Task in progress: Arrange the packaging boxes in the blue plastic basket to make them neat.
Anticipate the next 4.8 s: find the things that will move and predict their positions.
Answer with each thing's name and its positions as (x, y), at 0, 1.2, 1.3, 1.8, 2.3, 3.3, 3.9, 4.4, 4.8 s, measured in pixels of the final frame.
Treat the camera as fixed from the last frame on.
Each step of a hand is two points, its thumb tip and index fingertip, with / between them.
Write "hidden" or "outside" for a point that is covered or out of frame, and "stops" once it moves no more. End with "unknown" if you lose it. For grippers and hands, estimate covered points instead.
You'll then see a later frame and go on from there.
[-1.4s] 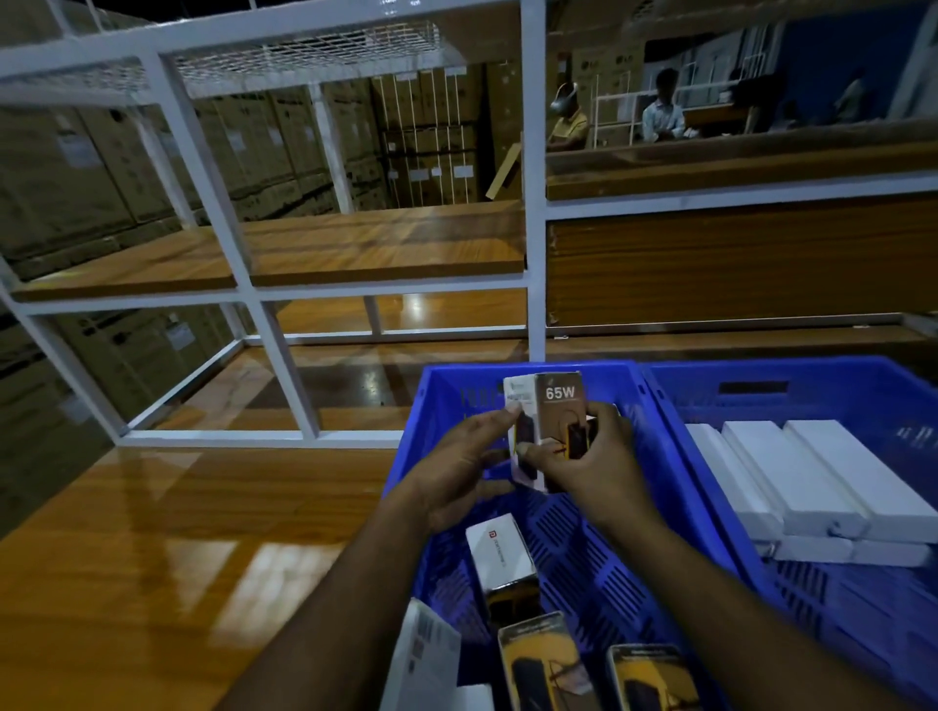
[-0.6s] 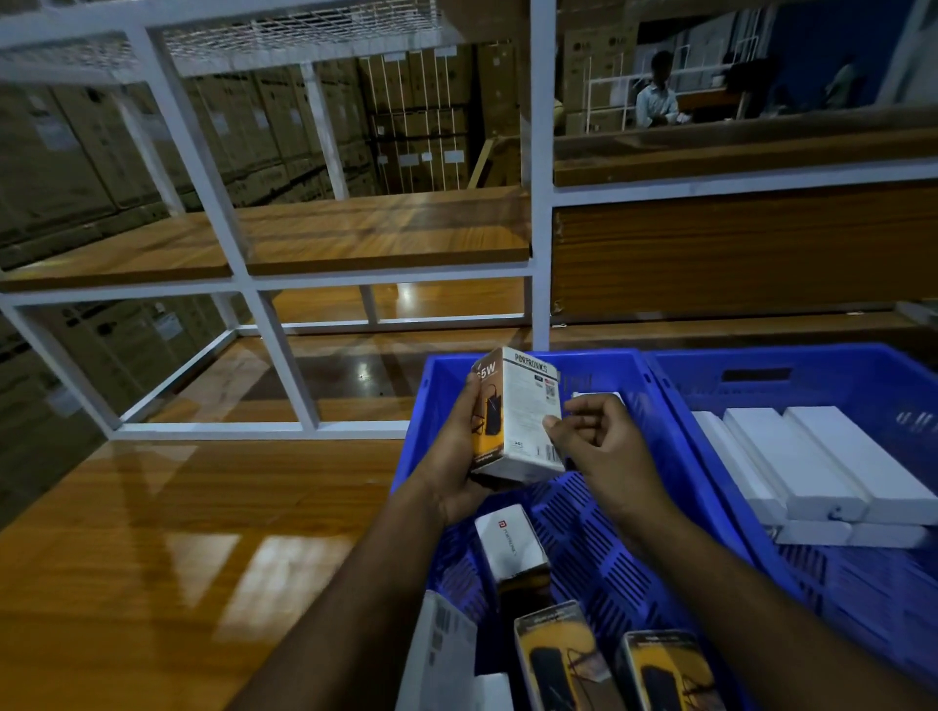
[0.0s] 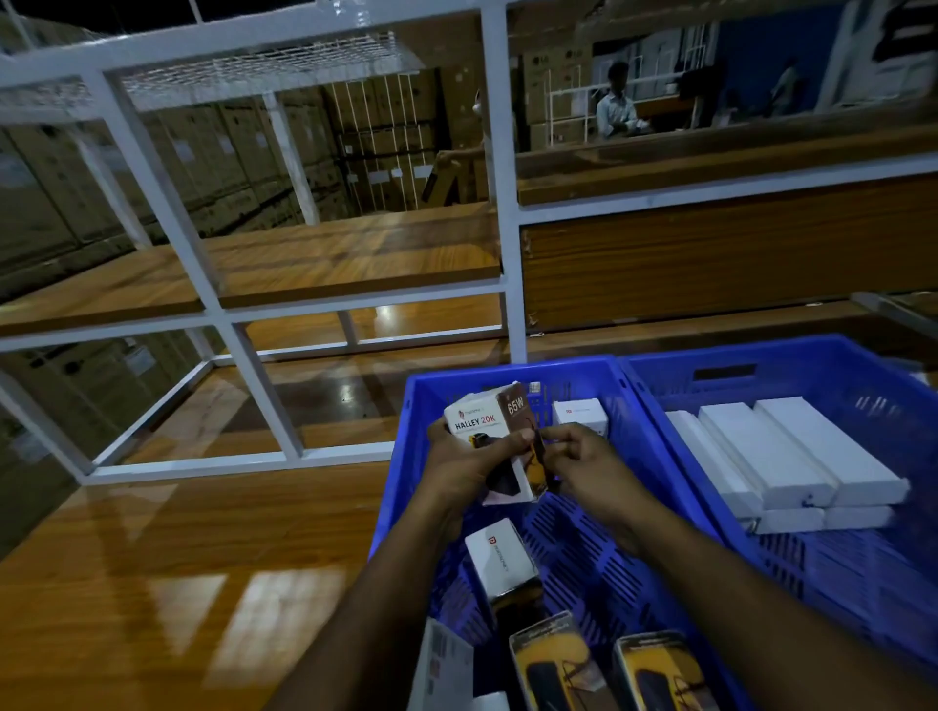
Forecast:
white and brown power bank box: (497, 441) (536, 434) (535, 431) (530, 446) stops
white and brown power bank box: (506, 569) (506, 569) (506, 569) (506, 569) (491, 566) (516, 429) (506, 421) (495, 426) (482, 436)
left hand: (532, 435)/(493, 424) (551, 454)/(498, 445) (549, 450)/(499, 442) (510, 450)/(506, 451) (486, 456)/(473, 451) (484, 423)/(514, 440) (454, 406)/(498, 426) (458, 394)/(491, 422) (455, 396)/(499, 416)
right hand: (545, 448)/(533, 435) (594, 423)/(595, 420) (595, 425)/(595, 420) (542, 477)/(542, 476) (462, 577)/(495, 498) (567, 397)/(548, 404) (542, 390)/(529, 410) (488, 460)/(519, 408) (475, 458)/(489, 415)

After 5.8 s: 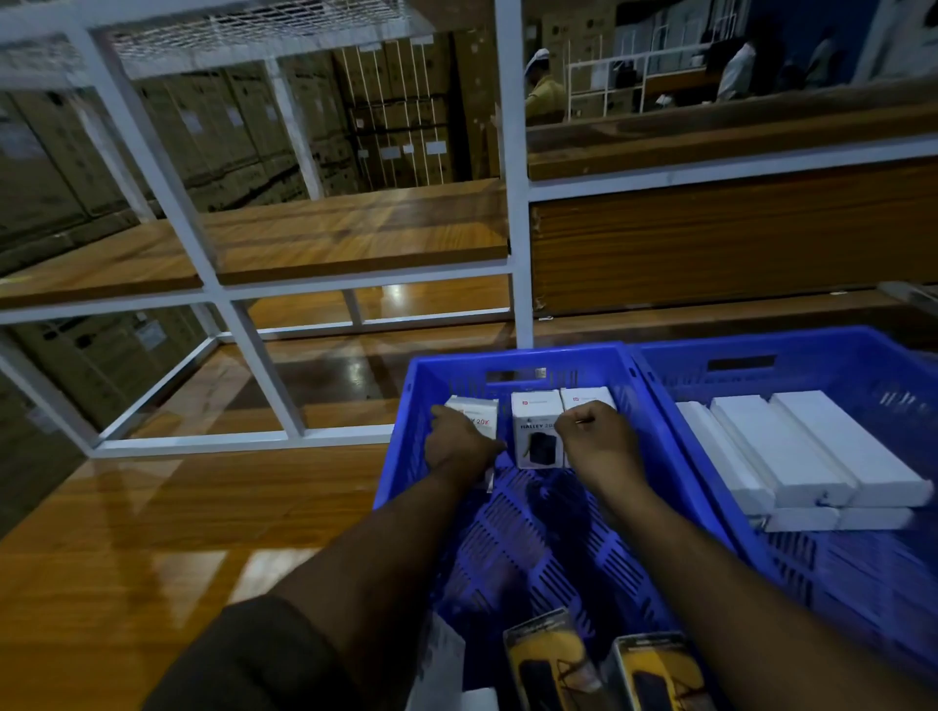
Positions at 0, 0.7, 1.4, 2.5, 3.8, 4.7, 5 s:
white and brown power bank box: (438, 667) (438, 667) (440, 603) (451, 595) (537, 450) (541, 442) (532, 438)
left hand: (507, 446)/(447, 418) (502, 410)/(471, 421) (480, 456)/(472, 461) (485, 435)/(486, 445) (523, 423)/(563, 449) (522, 413)/(537, 433) (511, 415)/(531, 425)
right hand: (563, 417)/(559, 423) (550, 423)/(546, 431) (422, 585)/(431, 529) (449, 589)/(448, 543) (555, 379)/(534, 392) (572, 374)/(554, 389) (556, 420)/(551, 425)

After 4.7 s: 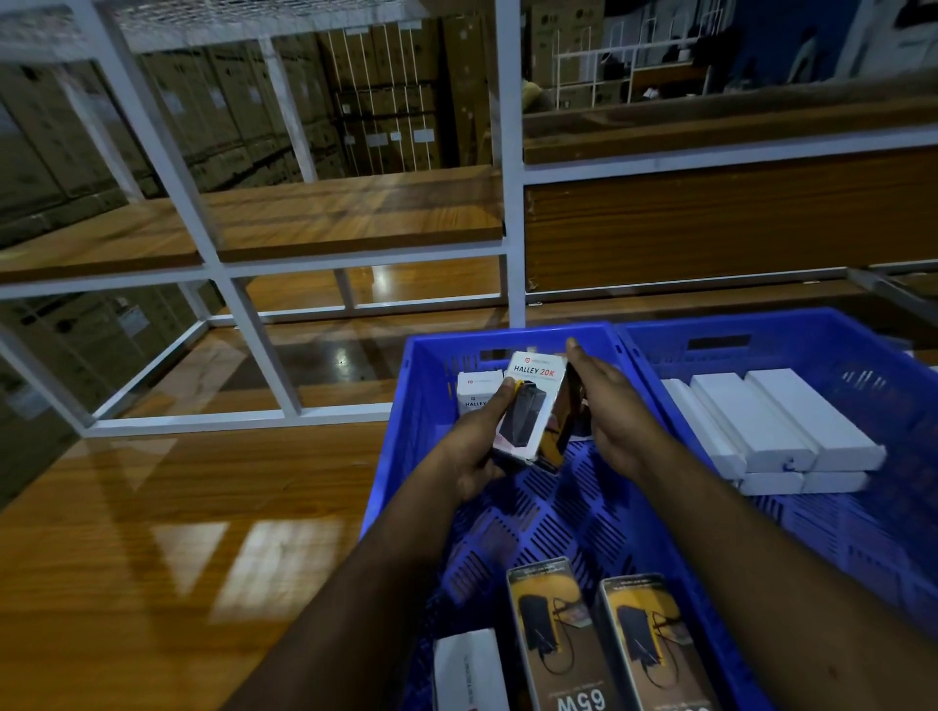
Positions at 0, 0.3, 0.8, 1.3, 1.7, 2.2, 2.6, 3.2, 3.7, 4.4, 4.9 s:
white and brown power bank box: (535, 409) (524, 406) (532, 423) (561, 438) (567, 430) (587, 416) (570, 445) stops
white and brown power bank box: (560, 642) (560, 642) (560, 642) (560, 642) (560, 642) (560, 642) (560, 642) (560, 642) (573, 651) (540, 470) (522, 432)
left hand: (516, 383)/(530, 404) (506, 386)/(524, 397) (543, 417)/(539, 414) (555, 452)/(532, 427) (562, 450)/(538, 420) (574, 441)/(550, 427) (549, 441)/(543, 440) (498, 452)/(484, 442) (524, 483)/(509, 470) (514, 435)/(529, 460) (455, 402)/(517, 430)
right hand: (564, 345)/(546, 362) (548, 391)/(543, 396) (551, 449)/(555, 412) (591, 416)/(587, 382) (631, 372)/(618, 354) (631, 366)/(620, 355) (616, 371)/(602, 364) (496, 547)/(531, 547) (500, 623)/(501, 585) (557, 395)/(538, 415) (553, 368)/(524, 403)

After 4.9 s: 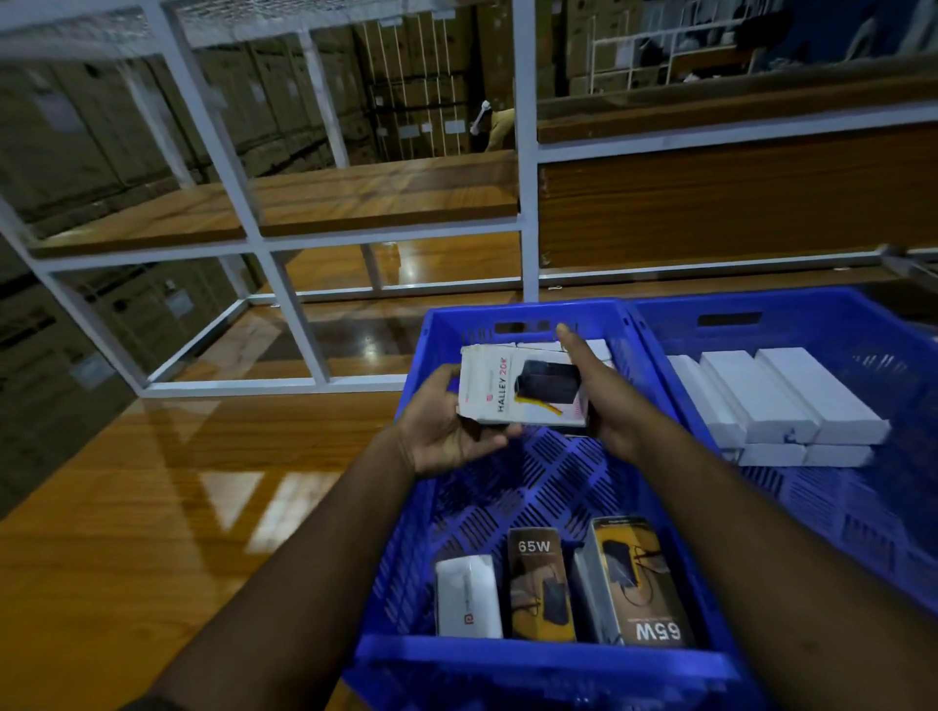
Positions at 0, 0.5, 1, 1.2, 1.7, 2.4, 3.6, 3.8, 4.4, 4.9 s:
white and brown power bank box: (525, 387) (520, 384) (488, 388) (484, 374) (501, 385) (500, 375) (496, 381) (494, 370) (502, 381) (509, 388)
left hand: (465, 359)/(521, 386) (476, 366)/(495, 379) (471, 339)/(506, 356) (467, 345)/(497, 354) (489, 364)/(533, 392) (469, 375)/(509, 368) (503, 347)/(487, 341) (510, 352)/(458, 305) (462, 339)/(493, 348) (484, 349)/(511, 361)
right hand: (551, 324)/(528, 362) (558, 358)/(533, 381) (507, 373)/(498, 354) (524, 363)/(525, 338) (532, 346)/(528, 348) (523, 380)/(523, 331) (502, 390)/(520, 338) (501, 395)/(516, 341) (518, 357)/(525, 350) (513, 369)/(533, 343)

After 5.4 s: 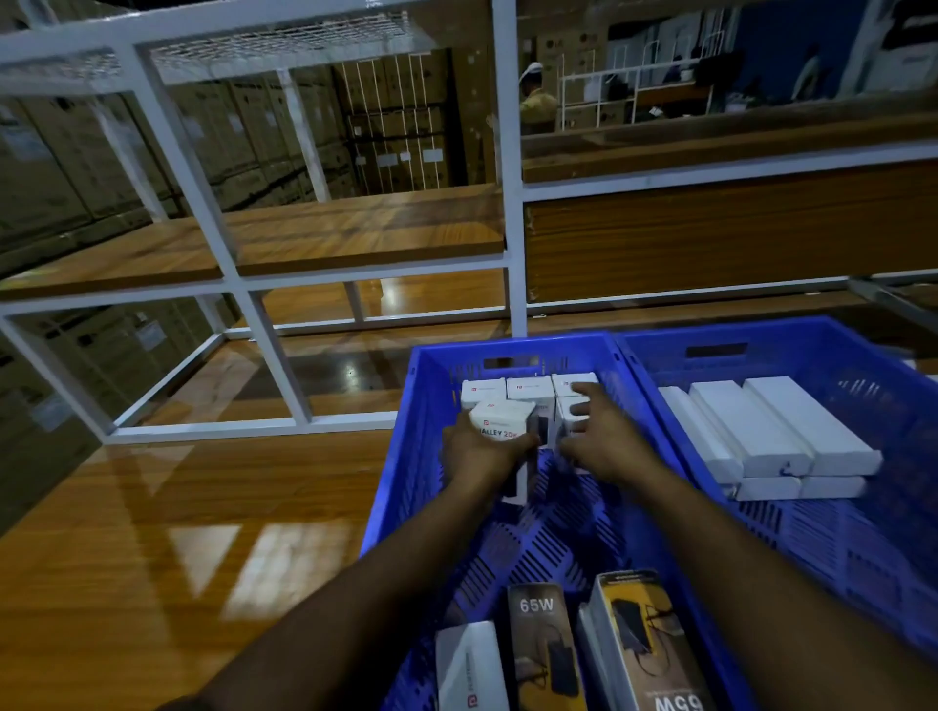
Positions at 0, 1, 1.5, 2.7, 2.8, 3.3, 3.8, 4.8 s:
white and brown power bank box: (506, 444) (546, 423) (527, 456) stops
white and brown power bank box: (471, 667) (471, 667) (471, 667) (471, 679) (471, 680) (500, 678) (480, 603) (496, 450)
left hand: (543, 434)/(495, 417) (543, 441)/(514, 431) (529, 439)/(516, 441) (495, 464)/(474, 461) (497, 465)/(475, 461) (500, 463)/(476, 457) (515, 491)/(479, 528) (462, 408)/(483, 432)
right hand: (555, 446)/(569, 386) (567, 419)/(578, 413) (528, 477)/(541, 485) (432, 698)/(409, 658) (429, 696)/(420, 652) (452, 641)/(452, 654) (486, 529)/(497, 528) (503, 404)/(511, 410)

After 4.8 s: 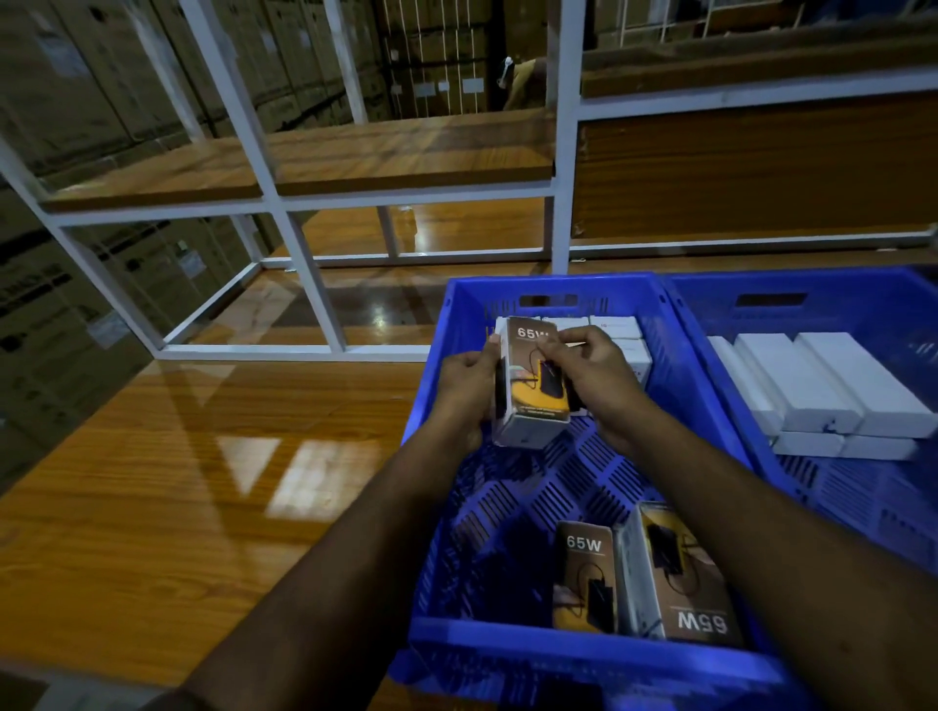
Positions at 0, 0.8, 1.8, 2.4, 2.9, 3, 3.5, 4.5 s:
white and brown power bank box: (529, 383) (525, 363) (528, 371) (563, 364) (545, 343) (541, 343) (548, 351) (526, 358)
left hand: (499, 337)/(518, 364) (500, 325)/(540, 339) (527, 349)/(551, 359) (526, 343)/(553, 362) (535, 363)/(513, 316) (528, 369)/(509, 316) (520, 331)/(517, 325) (477, 306)/(530, 332)
right hand: (542, 334)/(549, 342) (555, 321)/(562, 313) (569, 316)/(560, 306) (580, 339)/(562, 346) (546, 367)/(555, 304) (545, 369)/(551, 306) (566, 324)/(567, 317) (541, 332)/(548, 313)

